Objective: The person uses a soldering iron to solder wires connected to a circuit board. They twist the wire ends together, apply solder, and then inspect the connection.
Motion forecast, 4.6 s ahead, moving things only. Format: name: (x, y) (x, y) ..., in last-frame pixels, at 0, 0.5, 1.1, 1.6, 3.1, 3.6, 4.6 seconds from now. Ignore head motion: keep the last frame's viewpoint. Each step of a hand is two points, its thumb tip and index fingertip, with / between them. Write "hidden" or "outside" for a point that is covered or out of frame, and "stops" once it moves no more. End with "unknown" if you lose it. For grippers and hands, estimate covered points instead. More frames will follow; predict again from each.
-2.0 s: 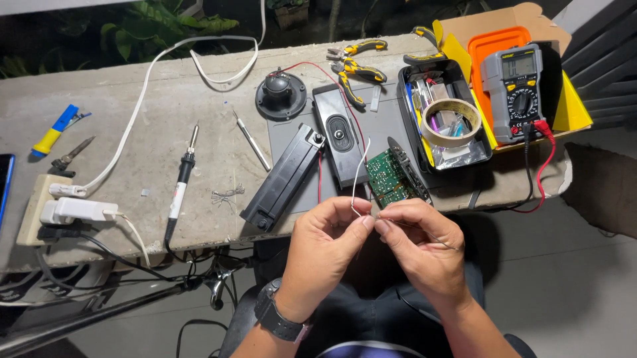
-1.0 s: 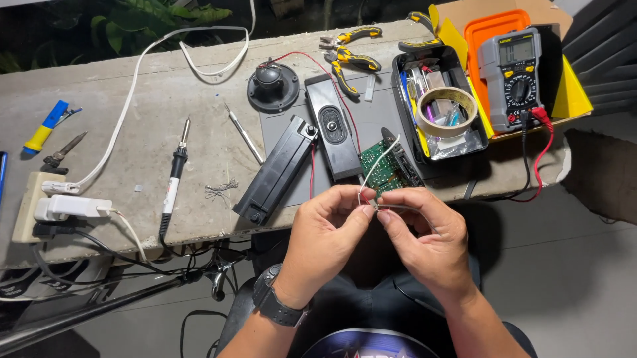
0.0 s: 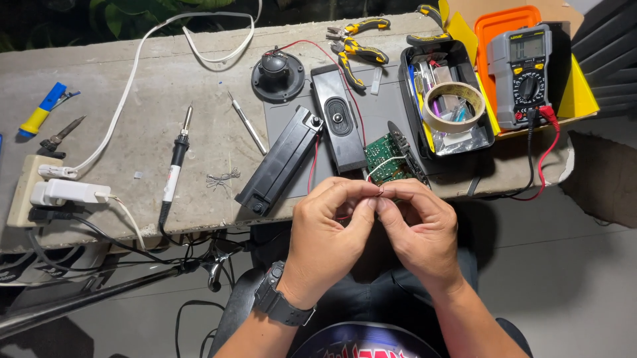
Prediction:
red, white and grey wires with small white connector: (376, 190) (378, 194) (381, 192) (367, 214) (373, 206) (378, 205) (383, 211)
left hand: (372, 198)/(379, 191) (373, 201)/(378, 196) (376, 206)/(376, 202) (381, 261)/(380, 264) (394, 205)/(398, 212) (397, 205)/(401, 213) (400, 216)/(407, 224)
right hand: (378, 197)/(378, 196) (377, 201)/(376, 201) (388, 200)/(383, 198) (399, 204)/(394, 206) (407, 211)/(401, 210) (409, 212)/(405, 214) (413, 230)/(414, 212)

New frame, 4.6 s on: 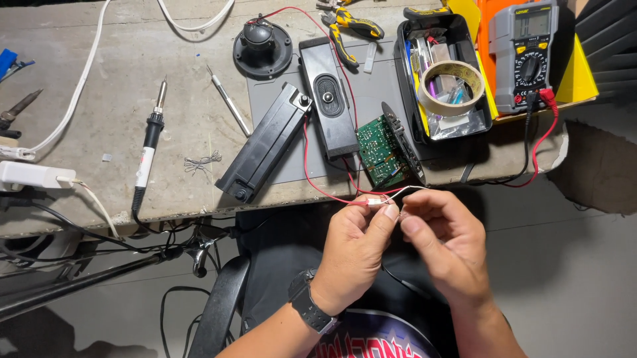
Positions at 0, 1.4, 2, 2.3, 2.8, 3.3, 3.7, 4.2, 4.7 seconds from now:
red, white and grey wires with small white connector: (376, 201) (383, 206) (382, 206) (384, 208) (379, 205) (388, 206) (395, 208) stops
left hand: (394, 206)/(401, 215) (401, 213)/(407, 220) (401, 212)/(397, 230) (402, 215)/(406, 224) (397, 210)/(398, 216) (404, 210)/(406, 215) (409, 211)/(407, 228) (413, 214)/(415, 218) (412, 212)/(411, 220)
right hand: (407, 221)/(408, 202) (411, 228)/(408, 221) (409, 229)/(412, 218) (410, 225)/(405, 234) (440, 251)/(483, 250) (413, 224)/(415, 218) (418, 222)/(421, 221) (438, 218)/(429, 210) (425, 224)/(422, 220)

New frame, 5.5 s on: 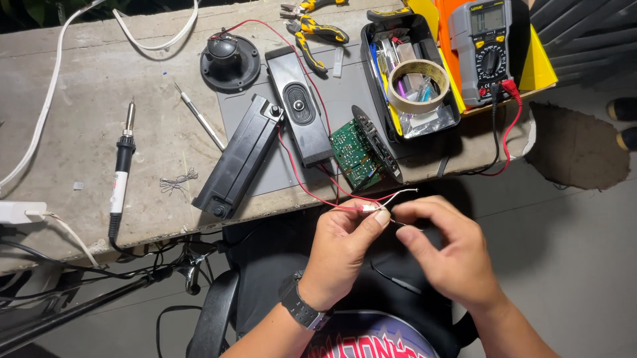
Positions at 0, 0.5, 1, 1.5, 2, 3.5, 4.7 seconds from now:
black and white soldering iron: (123, 163) (123, 163) (123, 163) (123, 163) (123, 163) (123, 163) (210, 210)
red, white and grey wires with small white connector: (370, 208) (371, 209) (377, 211) (376, 212) (374, 211) (290, 252) (290, 252)
left hand: (385, 214)/(385, 215) (386, 212)/(387, 219) (393, 216)/(393, 221) (391, 220)/(395, 220) (390, 218)/(389, 217) (311, 283)/(316, 272) (168, 282)/(166, 281)
right hand: (402, 229)/(398, 215) (397, 224)/(398, 218) (403, 221)/(402, 233) (420, 214)/(400, 227) (399, 214)/(394, 229) unknown

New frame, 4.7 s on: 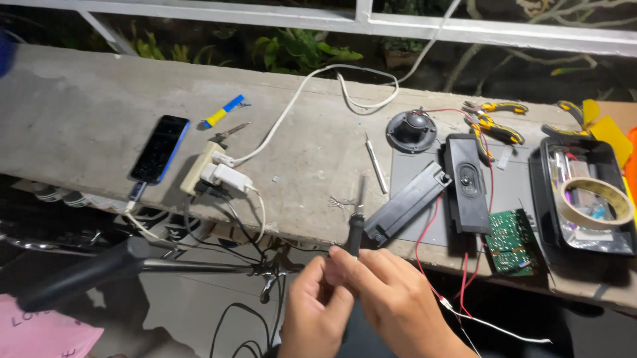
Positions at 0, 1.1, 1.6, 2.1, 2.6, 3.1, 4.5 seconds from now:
black and white soldering iron: (354, 237) (510, 299) (513, 331) outside (626, 330) (617, 299) outside
small tangle of solder wire: (342, 203) (343, 201) (401, 315) (455, 314) (548, 296) (566, 285) (581, 259)
red, white and grey wires with small white connector: (447, 304) (447, 304) (447, 304) (471, 305) (560, 267) (577, 268) (580, 247)
left hand: (350, 279)/(350, 277) (341, 202)/(338, 202) (397, 304)/(403, 301) (461, 307)/(466, 311) (555, 294)/(562, 291) (580, 281)/(583, 282) (590, 257)/(594, 251)
right hand: (359, 274)/(338, 252) (528, 357)/(516, 310) (499, 357)/(507, 345) outside (616, 326)/(631, 334) (636, 294)/outside outside

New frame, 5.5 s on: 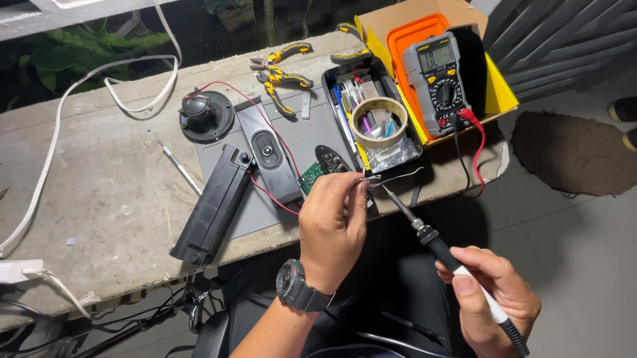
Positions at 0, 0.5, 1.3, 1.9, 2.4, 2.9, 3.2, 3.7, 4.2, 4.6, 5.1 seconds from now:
black and white soldering iron: (447, 258) (442, 253) (439, 252) (438, 252) (442, 252) (438, 252) (438, 252) (439, 252) (439, 251) (448, 253) (475, 253)
right hand: (459, 276)/(457, 254) (455, 274)/(453, 253) (452, 272)/(449, 250) (452, 272)/(449, 250) (455, 273)/(453, 252) (451, 272)/(450, 251) (452, 272)/(450, 250) (453, 272)/(451, 251) (454, 271)/(451, 250) (461, 274)/(460, 251) (488, 299)/(484, 262)

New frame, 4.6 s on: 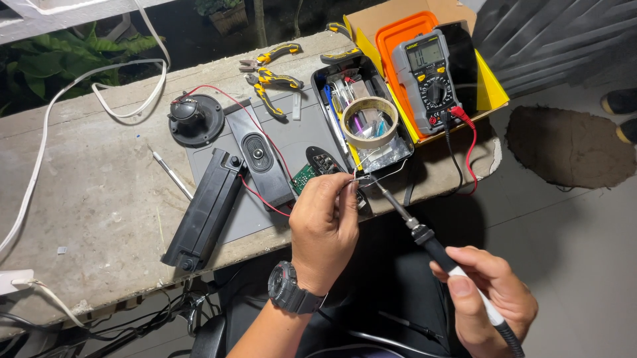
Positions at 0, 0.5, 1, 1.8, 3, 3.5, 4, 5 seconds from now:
black and white soldering iron: (441, 255) (468, 255) (428, 180) (413, 172) (361, 247) (380, 268) (435, 259) (391, 288)
small tangle of solder wire: (361, 178) (352, 187) (351, 198) (345, 201) (136, 234) (133, 245) stops
red, white and grey wires with small white connector: (359, 185) (355, 188) (357, 196) (355, 198) (279, 278) (287, 286) (275, 285) (275, 296)
left hand: (350, 184)/(353, 183) (345, 193)/(348, 186) (347, 203)/(350, 196) (350, 206)/(351, 207) (121, 244)/(121, 233) (294, 289)/(291, 260) (272, 287)/(278, 290) (299, 319)/(282, 337)
right hand: (455, 275)/(453, 252) (480, 301)/(476, 263) (396, 203)/(413, 193) (385, 196)/(400, 184) (332, 273)/(346, 273) (343, 289)/(367, 288) (398, 285)/(420, 280) (367, 304)/(365, 303)

